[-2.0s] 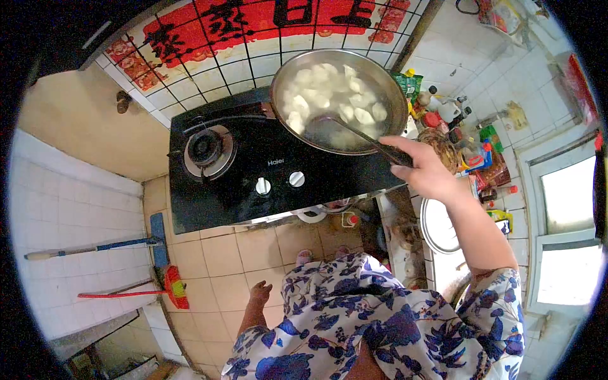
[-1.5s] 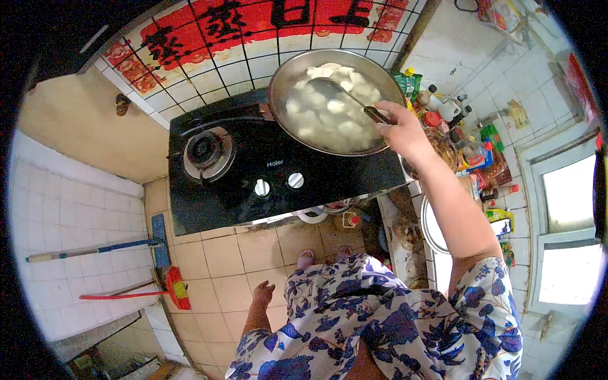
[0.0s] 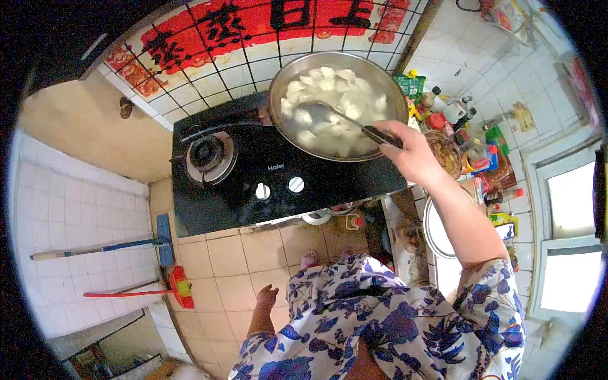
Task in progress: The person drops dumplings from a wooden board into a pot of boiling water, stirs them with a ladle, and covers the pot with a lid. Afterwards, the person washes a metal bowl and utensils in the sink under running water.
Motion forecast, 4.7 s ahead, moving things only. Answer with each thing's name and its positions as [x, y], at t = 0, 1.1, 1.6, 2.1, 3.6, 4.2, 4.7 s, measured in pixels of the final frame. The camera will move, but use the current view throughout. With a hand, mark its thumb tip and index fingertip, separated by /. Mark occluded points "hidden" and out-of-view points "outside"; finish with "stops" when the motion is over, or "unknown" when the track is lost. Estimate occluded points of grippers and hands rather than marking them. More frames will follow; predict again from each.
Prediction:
metal ladle with dark handle: [348, 121] [463, 161] [455, 257] [454, 291] hidden hidden hidden
round steel pot lid: [445, 226] [445, 226] [445, 226] [445, 226] [469, 191] [337, 80] [340, 68]
left hand: [276, 289]/[271, 287] [278, 240]/[277, 236] [298, 233]/[298, 226] [398, 188]/[384, 185] [403, 208]/[415, 205] [270, 248]/[273, 251] [270, 264]/[270, 262]
right hand: [387, 147]/[378, 126] [458, 218]/[456, 211] [430, 276]/[430, 278] [437, 298]/[436, 302] [474, 190]/[465, 179] [340, 60]/[351, 57] [343, 81]/[350, 66]

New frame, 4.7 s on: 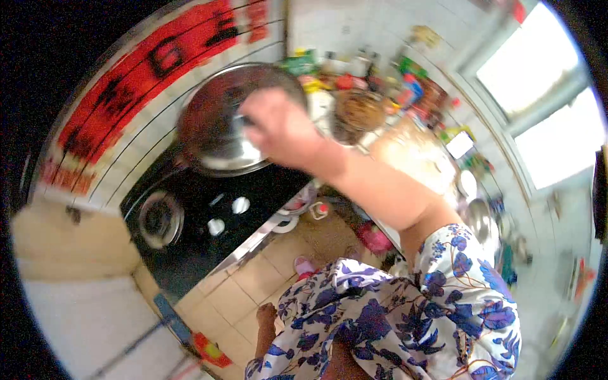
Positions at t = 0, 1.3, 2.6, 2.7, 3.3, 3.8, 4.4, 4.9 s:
metal ladle with dark handle: hidden [475, 227] [461, 294] [460, 298] [454, 302] [456, 301] [474, 297] [471, 292]
large steel mixing bowl: [483, 226] [483, 226] [475, 279] [474, 284] [464, 291] [456, 293] [444, 285] [458, 288]
small metal spoon: [454, 232] [454, 232] [436, 287] [436, 292] [432, 296] [427, 295] hidden hidden
chrome faucet lever: [500, 366] [500, 366] [500, 366] [500, 366] [521, 320] [539, 301] stops
left hand: [277, 309]/[276, 307] [443, 214]/[435, 214] [446, 267]/[442, 269] [446, 271]/[442, 274] [442, 279]/[436, 277] [437, 281]/[432, 278] [432, 274]/[423, 266] [448, 301]/[443, 303]
right hand: [248, 132]/[248, 110] [460, 250]/[469, 250] [452, 301]/[453, 300] [461, 307]/[461, 307] [526, 312]/[527, 309] [433, 300]/[423, 301] [447, 317]/[453, 315] [449, 304]/[449, 299]

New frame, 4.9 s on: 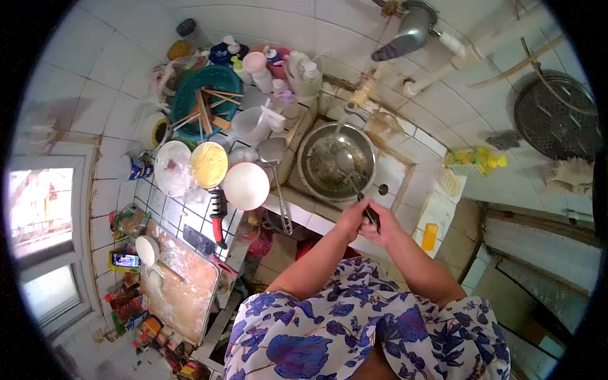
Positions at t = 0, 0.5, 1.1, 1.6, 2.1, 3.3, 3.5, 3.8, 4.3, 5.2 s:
metal ladle with dark handle: [356, 188] [265, 159] [211, 101] stops
small metal spoon: hidden hidden hidden hidden [343, 175] [340, 155] [344, 153] [333, 148] [336, 129] [349, 149]
white plastic dough scraper: [274, 119] [274, 119] [274, 119] [288, 101] [283, 108] stops
left hand: [367, 199]/[371, 207] [277, 190]/[288, 187] [245, 138]/[222, 130] [283, 110]/[278, 96] [282, 113]/[266, 95] [339, 148]/[340, 147] [341, 151]/[343, 152] [329, 132]/[331, 135] [337, 135]/[342, 137] [344, 137]/[346, 132]
right hand: [372, 199]/[366, 209] [341, 233]/[337, 234] [359, 219]/[358, 218] [358, 223]/[360, 222] [350, 178]/[351, 171] [353, 165]/[347, 162] [354, 173]/[352, 167] [345, 162]/[342, 169] [343, 133]/[343, 138] [361, 155]/[359, 154]

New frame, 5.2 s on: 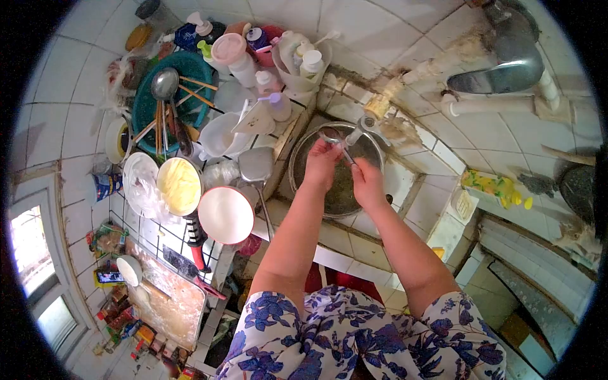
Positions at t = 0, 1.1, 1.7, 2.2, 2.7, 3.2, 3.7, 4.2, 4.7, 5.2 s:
large steel mixing bowl: [337, 170] [337, 170] [337, 170] [336, 173] [339, 168] [339, 169] [344, 167] [352, 191] [352, 183] [359, 161]
small metal spoon: [342, 149] [353, 149] [339, 166] [270, 120] [190, 75] stops
left hand: [337, 143]/[340, 136] [338, 162]/[335, 148] [326, 172]/[327, 166] [319, 180]/[317, 172] [312, 193]/[304, 193] [312, 192]/[306, 188] [325, 201]/[314, 192] [316, 177]/[306, 165] [312, 189]/[309, 190] [341, 202]/[341, 199]
right hand: [356, 165]/[354, 163] [366, 161]/[363, 157] [357, 190]/[354, 185] [306, 170]/[301, 155] [345, 205]/[347, 195] [369, 201]/[361, 191] [338, 219]/[333, 209] [359, 221]/[365, 217] [357, 219]/[362, 214] [379, 205]/[402, 182]

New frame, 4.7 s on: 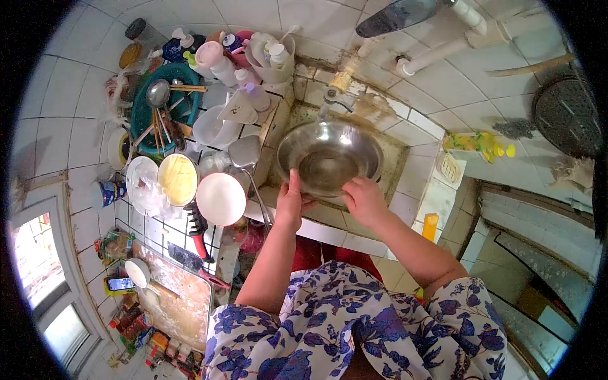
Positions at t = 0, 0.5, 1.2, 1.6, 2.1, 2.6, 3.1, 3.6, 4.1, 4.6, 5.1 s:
large steel mixing bowl: [329, 159] [339, 140] [360, 162] [329, 155] [329, 161] [324, 163] [325, 155] [321, 157] [335, 181] [337, 178] [326, 153]
left hand: [296, 172]/[296, 176] [330, 186]/[331, 183] [322, 180]/[322, 181] [307, 183]/[300, 184] [307, 190]/[302, 189] [302, 185]/[297, 189] [303, 176]/[300, 178] [310, 191]/[308, 196] [310, 195]/[307, 188] [305, 194]/[306, 194] [318, 197]/[304, 187]
right hand: [344, 197]/[348, 191] [365, 181]/[383, 156] [410, 176]/[414, 155] [499, 135]/[488, 134] [494, 132]/[486, 136] [357, 202]/[347, 186] [358, 181]/[352, 167] [337, 199]/[333, 191] [349, 151]/[349, 142] [355, 204]/[356, 187] [347, 179]/[351, 171]

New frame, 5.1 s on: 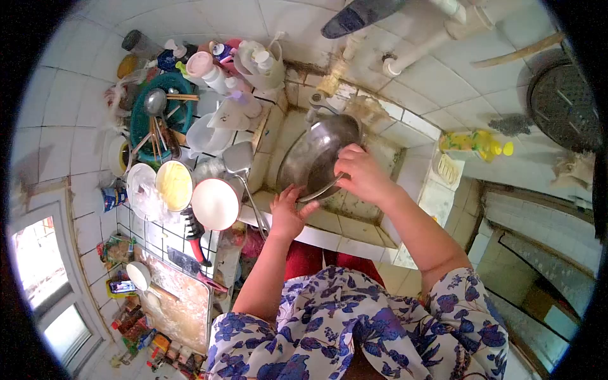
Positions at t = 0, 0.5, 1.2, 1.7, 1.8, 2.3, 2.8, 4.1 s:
large steel mixing bowl: [319, 158] [319, 172] [318, 162] [322, 161] [312, 160] [330, 162] [336, 150] [340, 170]
left hand: [313, 203]/[299, 192] [294, 170]/[307, 176] [284, 163]/[302, 153] [289, 171]/[302, 164] [299, 168]/[309, 162] [362, 197]/[362, 178] [320, 204]/[324, 191] [314, 186]/[306, 185]
right hand: [341, 184]/[344, 176] [297, 155]/[298, 133] [297, 171]/[288, 163] [352, 141]/[356, 138] [334, 153]/[342, 144] [357, 169]/[364, 168] [358, 193]/[361, 188] [378, 199]/[379, 199]

